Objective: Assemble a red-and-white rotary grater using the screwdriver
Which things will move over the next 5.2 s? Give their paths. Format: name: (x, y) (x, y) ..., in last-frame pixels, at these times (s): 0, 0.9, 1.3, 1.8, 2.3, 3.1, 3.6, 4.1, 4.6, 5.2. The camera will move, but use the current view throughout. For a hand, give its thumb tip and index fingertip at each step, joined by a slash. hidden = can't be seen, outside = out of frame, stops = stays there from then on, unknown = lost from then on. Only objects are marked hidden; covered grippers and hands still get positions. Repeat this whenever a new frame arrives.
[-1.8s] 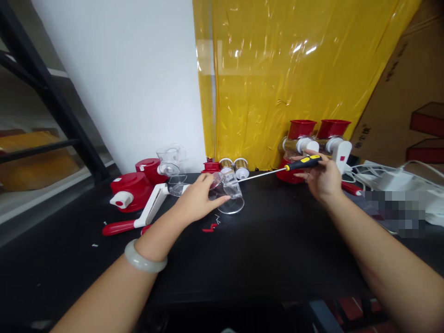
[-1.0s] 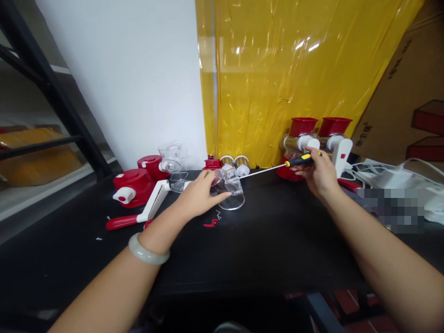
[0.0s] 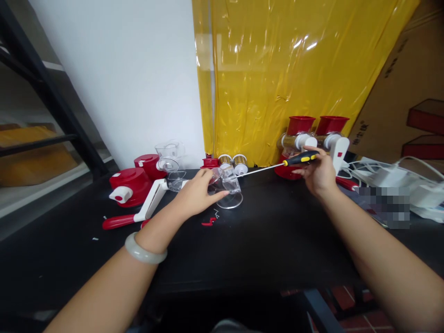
right hand: (316, 148)/(306, 149) (311, 150)/(308, 147) (316, 149)/(309, 149) (307, 149)/(308, 148) (310, 152)/(307, 149) (310, 148)/(307, 146) (307, 148)/(306, 148) stops

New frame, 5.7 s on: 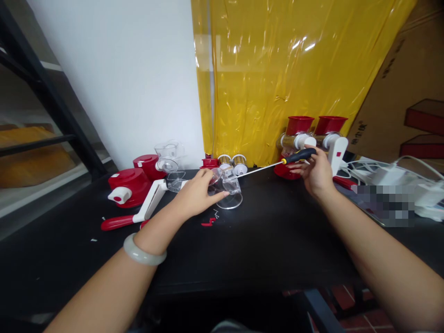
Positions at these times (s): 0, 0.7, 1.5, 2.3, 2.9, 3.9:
right hand: (309, 152)/(306, 147) (306, 151)/(306, 151) (306, 150)/(306, 147) (306, 148)/(306, 149) (306, 149)/(307, 146) (318, 146)/(306, 154)

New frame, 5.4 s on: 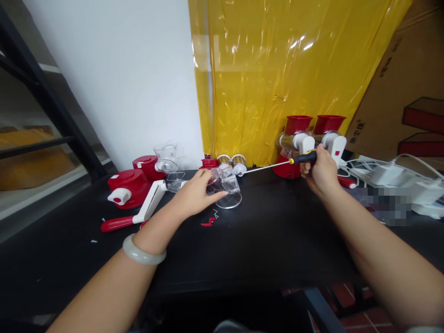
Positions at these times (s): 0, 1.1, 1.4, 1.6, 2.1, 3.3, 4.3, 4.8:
black and yellow screwdriver: (288, 162) (268, 170) (265, 175) (262, 180) (253, 181) (262, 183) stops
clear plastic grater housing: (223, 185) (218, 175) (213, 174) (212, 174) (208, 167) (251, 151) (258, 129) (232, 148)
red grater base with white knob: (128, 189) (128, 189) (128, 189) (128, 189) (128, 189) (121, 186) (241, 187) (235, 189)
left hand: (227, 193)/(215, 183) (222, 183)/(206, 180) (215, 173)/(201, 176) (213, 170)/(201, 178) (206, 160)/(189, 165) (141, 187)/(102, 172) (252, 197)/(236, 170) (250, 192)/(231, 173)
right hand: (321, 140)/(312, 153) (285, 158)/(291, 159) (276, 175)/(281, 169) (275, 185)/(275, 179) (255, 182)/(254, 178) (256, 160)/(266, 145) (261, 101)/(269, 85) (224, 122)/(231, 110)

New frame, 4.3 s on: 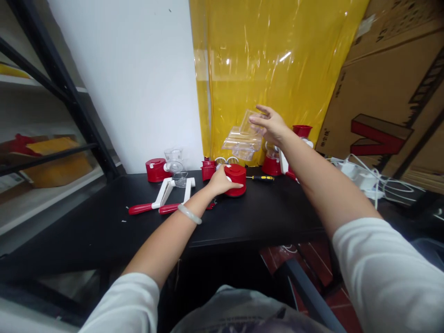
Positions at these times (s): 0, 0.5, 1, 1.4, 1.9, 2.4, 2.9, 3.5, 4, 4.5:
clear plastic grater housing: (246, 137) (227, 151) (231, 158) (230, 159) (230, 158) (229, 159) (230, 160) stops
left hand: (242, 187)/(231, 168) (241, 184)/(227, 170) (238, 179)/(226, 172) stops
right hand: (246, 118)/(252, 106) (221, 133)/(226, 123) (219, 139)/(231, 139) (219, 134)/(231, 141) (220, 137)/(235, 137) (221, 132)/(233, 133) (221, 137)/(219, 137) (224, 137)/(228, 140) (219, 137)/(231, 140) (217, 136)/(233, 141)

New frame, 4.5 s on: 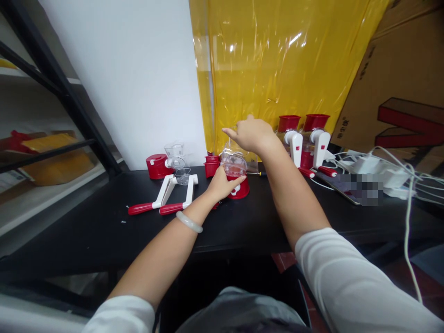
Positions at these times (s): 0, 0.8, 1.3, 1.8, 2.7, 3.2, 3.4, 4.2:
metal grating drum with white ends: hidden hidden hidden (246, 157) (266, 156) (254, 161) (247, 160) (245, 159)
left hand: (244, 177)/(238, 167) (241, 173)/(232, 165) (241, 176)/(231, 166) (241, 176)/(228, 161) (234, 166)/(218, 153) (235, 166)/(220, 155) (233, 165)/(220, 156) (230, 163)/(218, 152)
right hand: (220, 128)/(238, 134) (246, 123)/(251, 136) unknown

